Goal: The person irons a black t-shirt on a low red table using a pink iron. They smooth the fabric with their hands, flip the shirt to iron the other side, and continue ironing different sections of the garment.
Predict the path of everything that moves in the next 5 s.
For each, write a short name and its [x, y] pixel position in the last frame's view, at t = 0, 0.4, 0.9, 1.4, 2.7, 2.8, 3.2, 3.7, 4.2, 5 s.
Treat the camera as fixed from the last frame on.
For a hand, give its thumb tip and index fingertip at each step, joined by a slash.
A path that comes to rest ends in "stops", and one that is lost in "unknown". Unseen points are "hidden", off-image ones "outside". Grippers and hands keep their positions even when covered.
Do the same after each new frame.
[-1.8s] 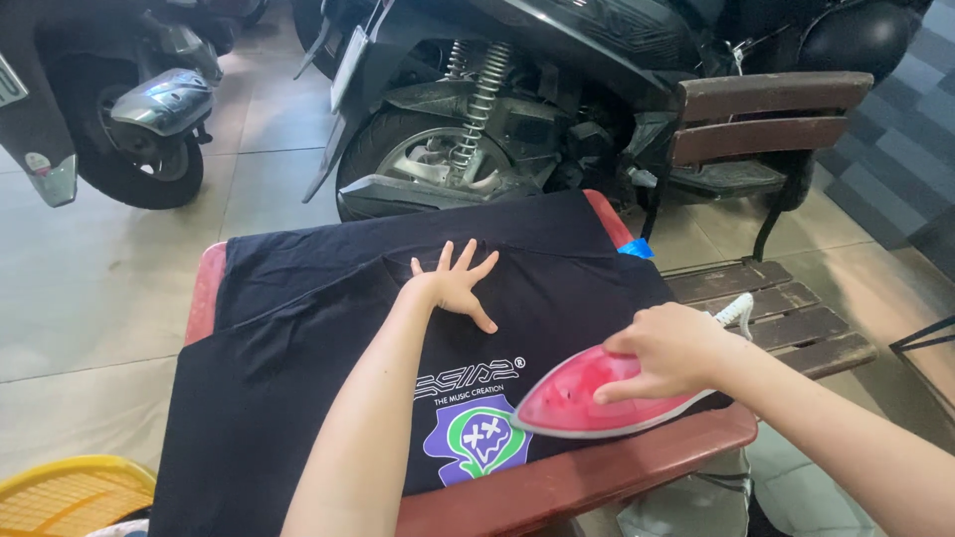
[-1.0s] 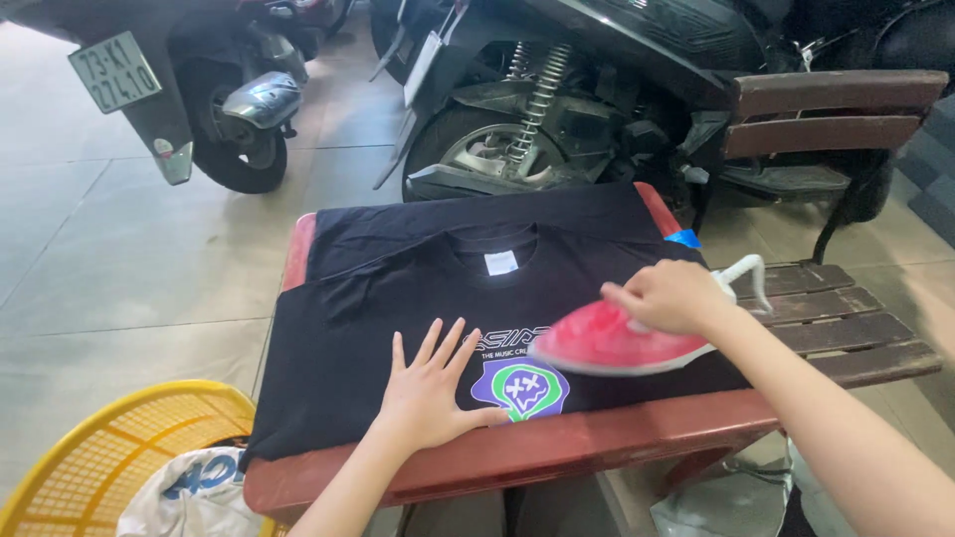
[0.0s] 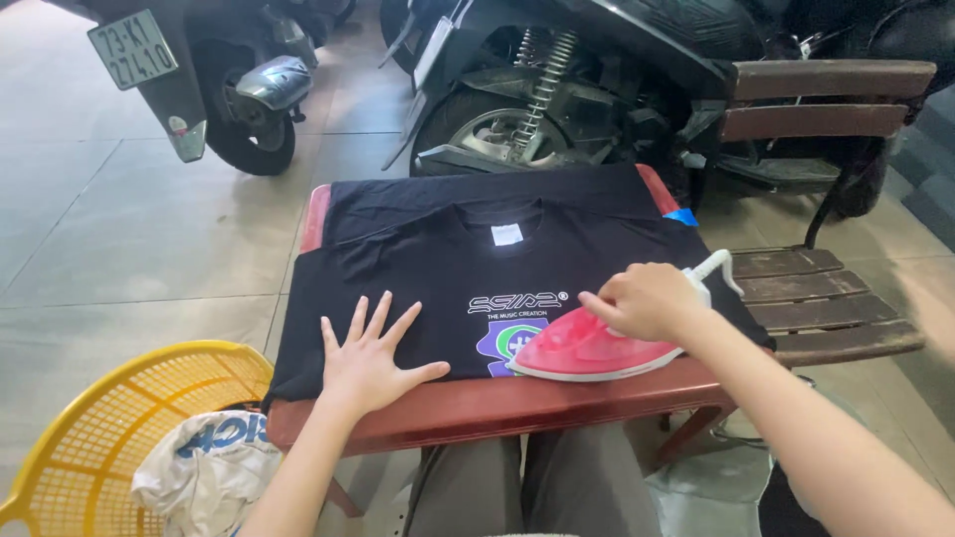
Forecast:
pink iron: [604, 340] [602, 340] [605, 338] [529, 350] [412, 355] [392, 376] [387, 378] [569, 315] [588, 281] [494, 279]
left hand: [448, 366]/[415, 307] [412, 367]/[376, 314] [358, 362]/[335, 319] [326, 350]/[310, 318] [313, 344]/[290, 331] [312, 346]/[287, 335] [314, 344]/[290, 333] [329, 338]/[324, 315] [346, 347]/[319, 312] [356, 362]/[314, 311]
right hand: [584, 298]/[607, 318] [580, 296]/[607, 316] [583, 293]/[607, 310] [504, 310]/[535, 322] [378, 317]/[417, 323] [357, 336]/[399, 344] [348, 343]/[391, 349] [518, 294]/[573, 288] [534, 243]/[592, 268] [450, 268]/[507, 262]

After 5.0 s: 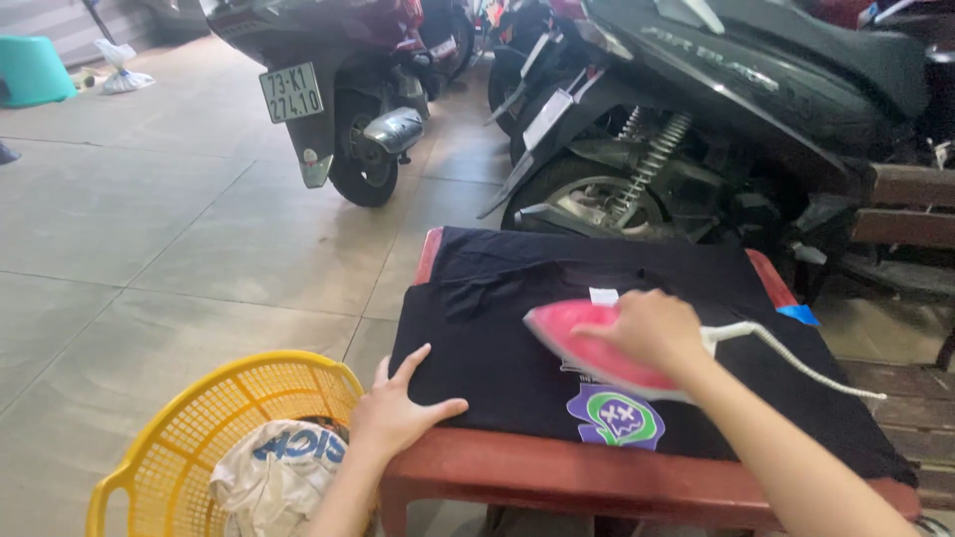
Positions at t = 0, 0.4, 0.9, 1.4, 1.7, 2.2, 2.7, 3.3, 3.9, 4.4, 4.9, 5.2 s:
pink iron: [609, 345] [544, 342] [559, 323] [532, 307] [523, 336] [524, 318] [516, 298] [518, 333] [522, 353] [504, 388] [572, 305] [580, 296]
left hand: [464, 402]/[427, 344] [463, 405]/[424, 340] [462, 401]/[423, 340] [460, 403]/[422, 341] [448, 374]/[422, 335] [439, 276]/[432, 280] [438, 271]/[432, 277] [435, 268]/[429, 274] [433, 271]/[428, 275] [436, 271]/[430, 275] [460, 280]/[467, 273] [469, 289]/[470, 274]
right hand: [568, 326]/[622, 329] [506, 336]/[562, 328] [518, 306]/[574, 299] [483, 287]/[537, 283] [482, 325]/[537, 314] [481, 301]/[537, 295] [475, 282]/[527, 276] [480, 333]/[529, 312] [501, 365]/[544, 334] [490, 405]/[526, 367] [530, 284]/[581, 278] [535, 276]/[591, 276]

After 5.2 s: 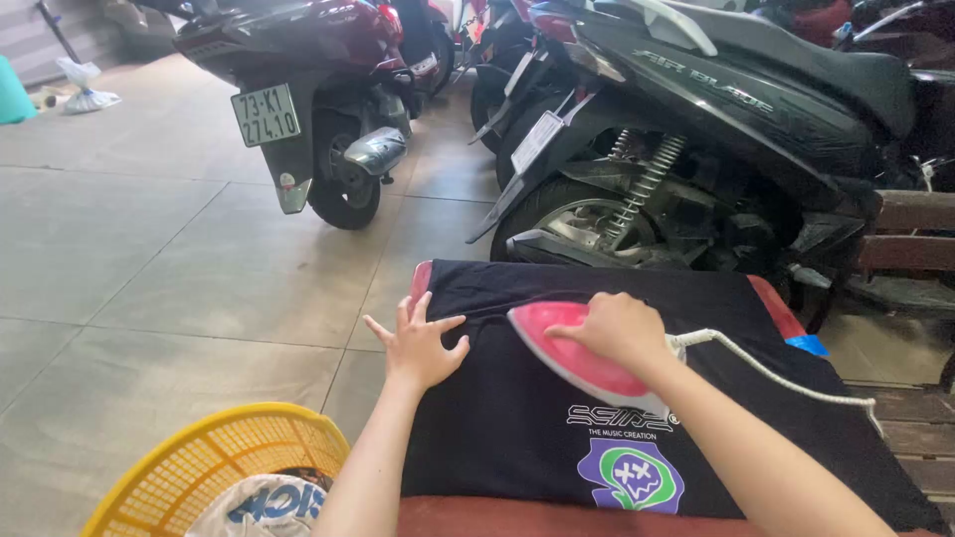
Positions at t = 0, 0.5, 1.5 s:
pink iron: [588, 352] [574, 349] [551, 360]
left hand: [464, 343]/[464, 324] [475, 349]/[464, 323] [442, 332]/[465, 320]
right hand: [539, 333]/[597, 327] [524, 335]/[581, 324] [506, 352]/[564, 345]

